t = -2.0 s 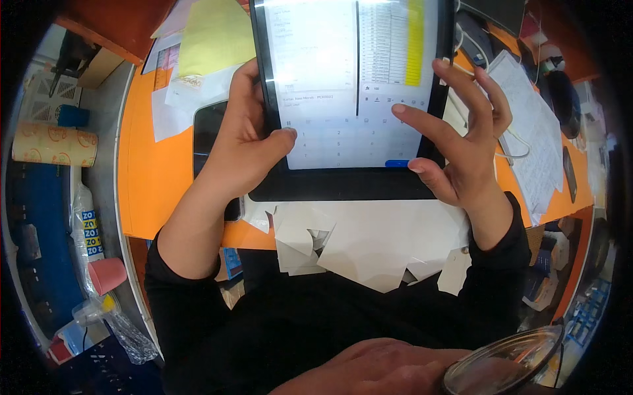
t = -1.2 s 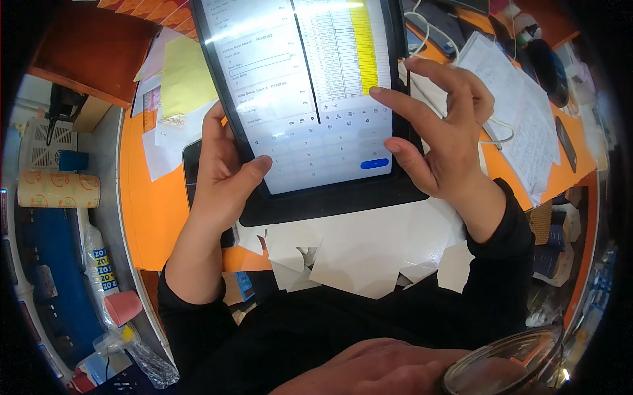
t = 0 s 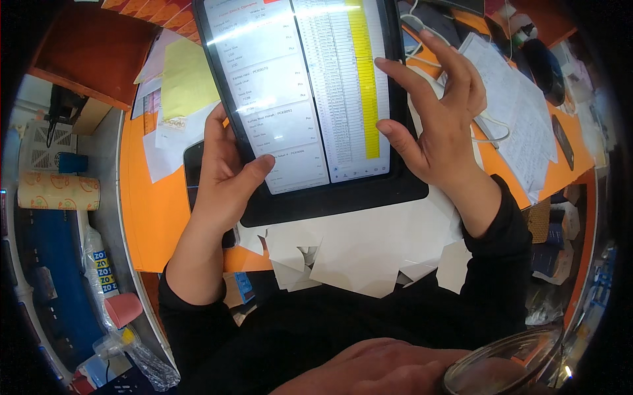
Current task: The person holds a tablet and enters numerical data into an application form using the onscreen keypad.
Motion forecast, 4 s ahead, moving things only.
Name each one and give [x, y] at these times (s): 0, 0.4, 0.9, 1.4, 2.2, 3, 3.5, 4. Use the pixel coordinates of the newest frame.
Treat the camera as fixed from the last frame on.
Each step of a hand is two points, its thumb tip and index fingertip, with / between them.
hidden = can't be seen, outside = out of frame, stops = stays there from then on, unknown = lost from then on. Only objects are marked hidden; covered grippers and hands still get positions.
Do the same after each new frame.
black tablet: [309, 81] [309, 81] [309, 84] [310, 84] [311, 66] [310, 72] [311, 79] [312, 79]
right hand: [379, 118]/[382, 69] [380, 121]/[382, 77] [381, 122]/[383, 76] [382, 121]/[385, 76] [347, 27]/outside [414, 77]/[398, 41] [370, 123]/[352, 101] [390, 129]/[373, 90]

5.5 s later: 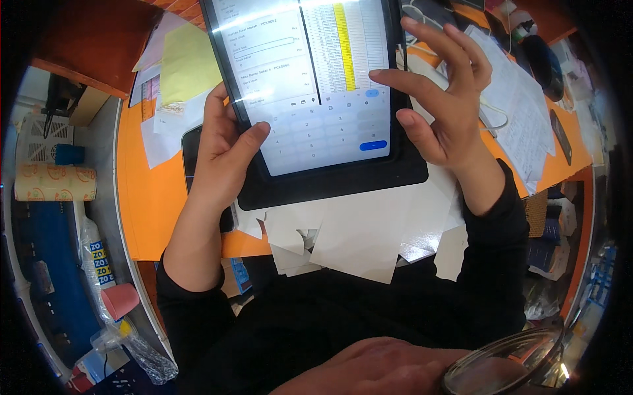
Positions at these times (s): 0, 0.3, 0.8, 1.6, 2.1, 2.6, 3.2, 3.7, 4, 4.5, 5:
left hand: [263, 126]/[244, 81] [266, 130]/[244, 81] [266, 127]/[241, 81] [263, 134]/[243, 77] [263, 126]/[244, 79] [263, 134]/[245, 82] [262, 133]/[240, 84] [261, 133]/[240, 82] [260, 134]/[241, 82] [258, 142]/[242, 81] [271, 132]/[245, 78]
right hand: [401, 103]/[384, 78] [399, 103]/[383, 75] [396, 87]/[392, 60] [401, 93]/[399, 56] [405, 90]/[390, 61] [404, 91]/[388, 67] [402, 89]/[387, 71] [400, 94]/[385, 74] [401, 92]/[386, 75] [402, 97]/[387, 80] [367, 155]/[361, 132]

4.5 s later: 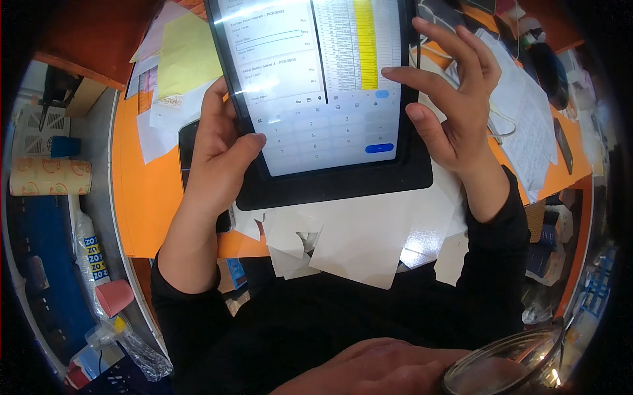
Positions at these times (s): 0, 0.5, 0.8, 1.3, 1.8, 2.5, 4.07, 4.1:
left hand: [256, 139]/[241, 74] [271, 129]/[245, 71] [275, 131]/[244, 71] [287, 147]/[244, 70] [279, 145]/[241, 69] [271, 140]/[237, 71] [273, 132]/[237, 69] [273, 133]/[237, 69]
right hand: [411, 98]/[396, 79] [372, 157]/[366, 132] [374, 164]/[372, 145] [377, 164]/[372, 138] [401, 151]/[397, 148] [398, 156]/[396, 149] [374, 188]/[372, 164] [381, 184]/[378, 160]

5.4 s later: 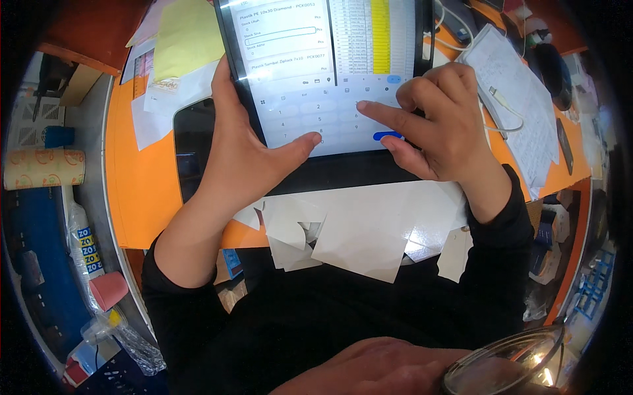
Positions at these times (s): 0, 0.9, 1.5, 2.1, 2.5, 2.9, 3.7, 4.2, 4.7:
left hand: [309, 137]/[244, 49] [300, 127]/[245, 53] [296, 130]/[244, 52] [296, 129]/[242, 52] [292, 129]/[240, 55] [291, 126]/[237, 54] [288, 132]/[237, 56] [287, 136]/[240, 49] [282, 136]/[239, 54]
right hand: [386, 137]/[374, 106] [404, 156]/[394, 143] [402, 165]/[398, 149] [401, 165]/[395, 148] [401, 167]/[393, 148] [399, 164]/[393, 146] [398, 172]/[396, 157] [398, 149]/[385, 119] [365, 164]/[348, 135]

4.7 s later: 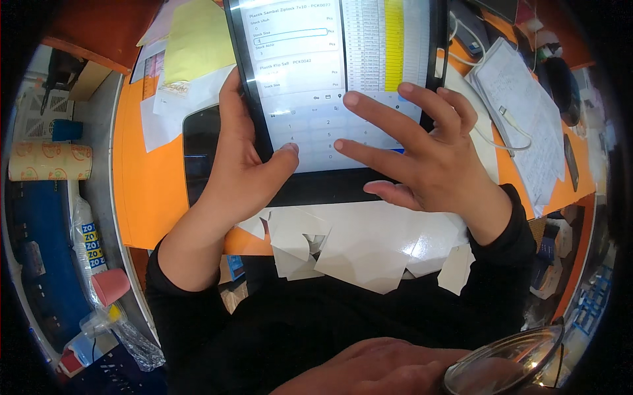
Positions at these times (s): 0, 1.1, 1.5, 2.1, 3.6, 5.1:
left hand: [289, 148]/[249, 63] [289, 134]/[253, 64] [290, 137]/[251, 65] [305, 143]/[253, 62] [286, 130]/[253, 64] [283, 137]/[248, 60]
right hand: [371, 179]/[355, 149] [402, 181]/[397, 152] [420, 159]/[411, 142] [414, 159]/[406, 145] [362, 191]/[343, 164] [400, 176]/[388, 157]

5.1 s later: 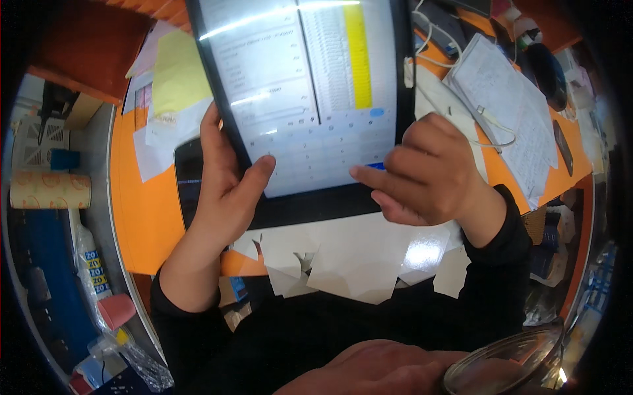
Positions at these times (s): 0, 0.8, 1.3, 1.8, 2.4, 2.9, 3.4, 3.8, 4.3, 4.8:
left hand: [267, 162]/[228, 90] [275, 157]/[231, 92] [275, 173]/[226, 91] [272, 176]/[226, 90] [266, 177]/[223, 93] [265, 173]/[221, 92] [271, 173]/[226, 92] [276, 162]/[229, 91] [268, 159]/[228, 93] [264, 162]/[226, 93]
right hand: [383, 189]/[369, 172] [350, 202]/[331, 163] [396, 184]/[389, 167] [391, 186]/[379, 172] [384, 186]/[378, 173] [383, 186]/[377, 172] [376, 176]/[359, 147] [345, 188]/[322, 154] [390, 189]/[383, 173] [388, 186]/[381, 173]

